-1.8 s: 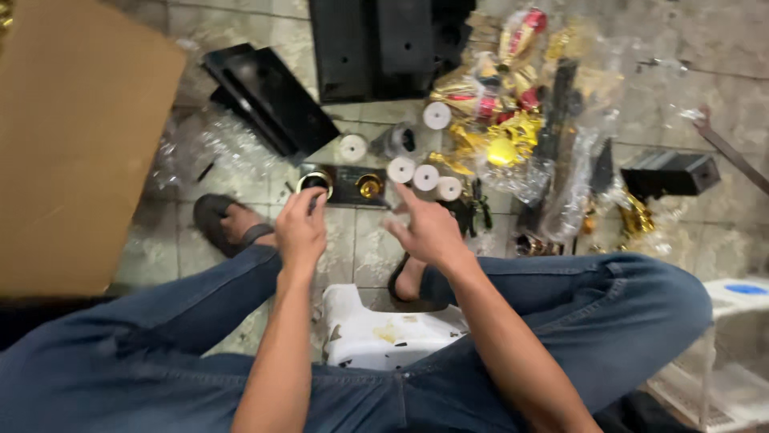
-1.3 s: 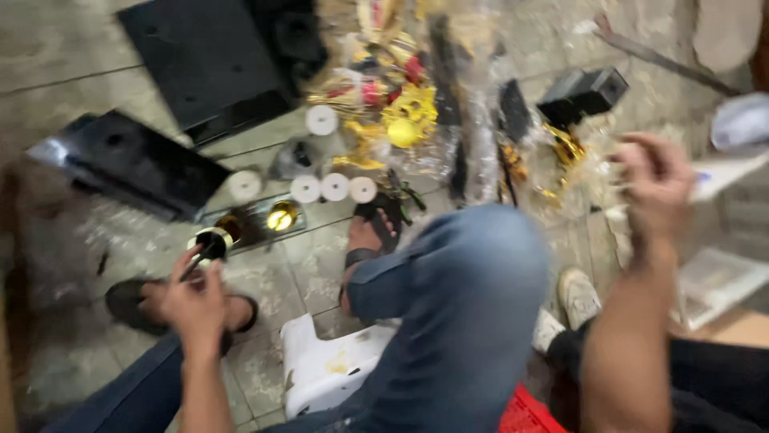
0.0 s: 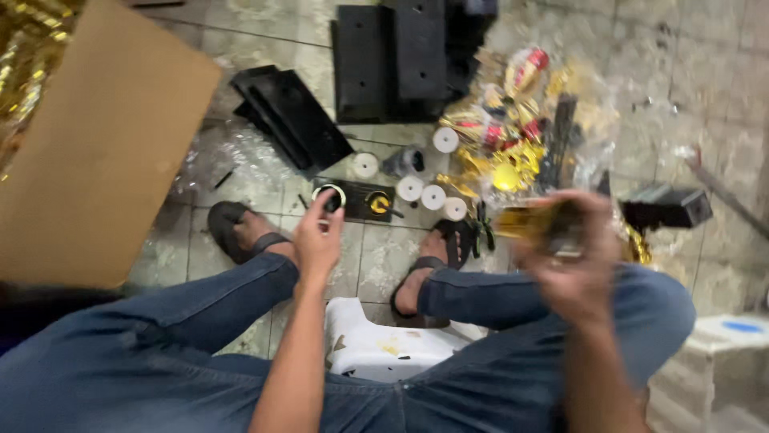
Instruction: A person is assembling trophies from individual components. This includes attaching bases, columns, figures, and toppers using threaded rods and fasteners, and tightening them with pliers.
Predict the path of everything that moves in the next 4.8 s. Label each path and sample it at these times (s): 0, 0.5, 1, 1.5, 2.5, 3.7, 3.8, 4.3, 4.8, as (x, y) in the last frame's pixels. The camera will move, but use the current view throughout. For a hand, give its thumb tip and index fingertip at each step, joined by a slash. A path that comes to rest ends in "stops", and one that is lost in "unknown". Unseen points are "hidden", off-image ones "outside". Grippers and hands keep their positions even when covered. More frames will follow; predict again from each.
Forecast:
gold cup-shaped trophy piece: (553, 229) (412, 216) (373, 199) (373, 199) hidden hidden hidden hidden hidden
hollow black rectangular trophy base: (421, 51) (421, 51) (421, 51) (420, 47) (397, 212) (370, 206) (371, 208) (365, 210) (374, 208)
left hand: (340, 218)/(331, 198) (339, 213)/(344, 200) (339, 211)/(343, 200) (341, 218)/(333, 196) (295, 222)/(285, 158) (269, 196)/(320, 191) (273, 198)/(324, 196) (300, 231)/(298, 201) (292, 238)/(293, 209)
right hand: (520, 248)/(570, 202) (403, 239)/(410, 199) (413, 233)/(411, 189) (391, 98)/(441, 51) (559, 203)/(465, 172) (437, 235)/(434, 223) (431, 237)/(430, 226) (469, 179)/(418, 198) (457, 182)/(421, 203)

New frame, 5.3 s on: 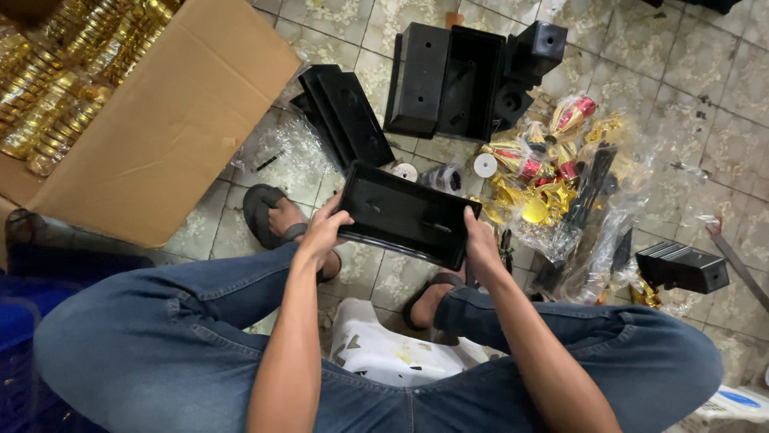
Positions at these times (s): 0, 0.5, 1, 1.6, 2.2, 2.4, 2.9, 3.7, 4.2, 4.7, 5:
flat black plate with two holes: (356, 118) (356, 118) (356, 118) (355, 113) (407, 64) (450, 163) (428, 192) (415, 200) (411, 199) (403, 210) (402, 216)
left hand: (356, 225)/(355, 194) (349, 219)/(346, 200) (340, 202)/(337, 193) (359, 137)/(353, 140) (368, 57)/(371, 51) (414, 127)/(424, 117) (374, 179)/(359, 176) (372, 195)/(366, 195) (369, 199)/(343, 184) (359, 205)/(344, 183) (363, 198)/(348, 184)
right hand: (464, 211)/(457, 223) (461, 203)/(455, 215) (497, 175)/(493, 172) (473, 206)/(467, 211) (526, 148)/(543, 119) (514, 156)/(518, 136) (486, 189)/(484, 202) (462, 198)/(454, 218) (452, 214)/(474, 206) (454, 213)/(473, 188) (453, 208)/(463, 199)

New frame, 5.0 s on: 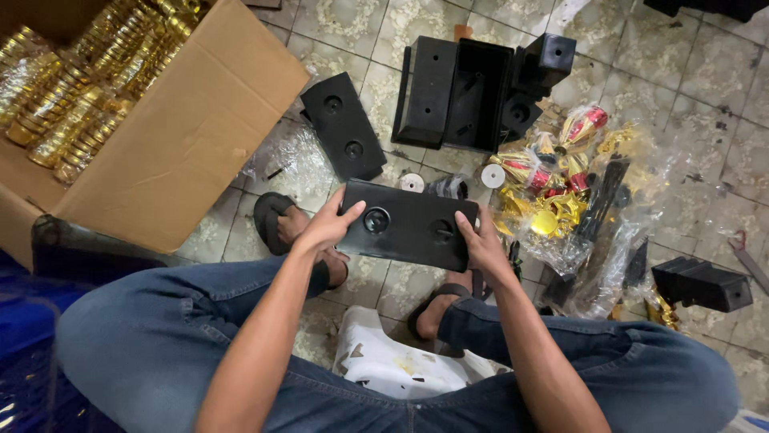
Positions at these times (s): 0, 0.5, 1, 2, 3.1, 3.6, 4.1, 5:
flat black plate with two holes: (407, 225) (409, 228) (408, 222) (413, 207) (410, 198) (410, 197) (413, 199) (406, 198)
pliers with green-black handles: (514, 259) (514, 259) (514, 259) (515, 265) (495, 209) (481, 207) (480, 211) (421, 176)
left hand: (369, 206)/(356, 192) (370, 211)/(356, 193) (368, 237)/(356, 207) (408, 240)/(429, 211) (421, 220)/(438, 196) (422, 221)/(438, 194) (422, 224)/(439, 197) (425, 219)/(436, 200)
right hand: (459, 217)/(470, 208) (458, 224)/(464, 216) (443, 249)/(471, 209) (510, 283)/(529, 282) (521, 236)/(513, 207) (502, 228)/(495, 206) (494, 234)/(499, 213) (444, 201)/(436, 167)

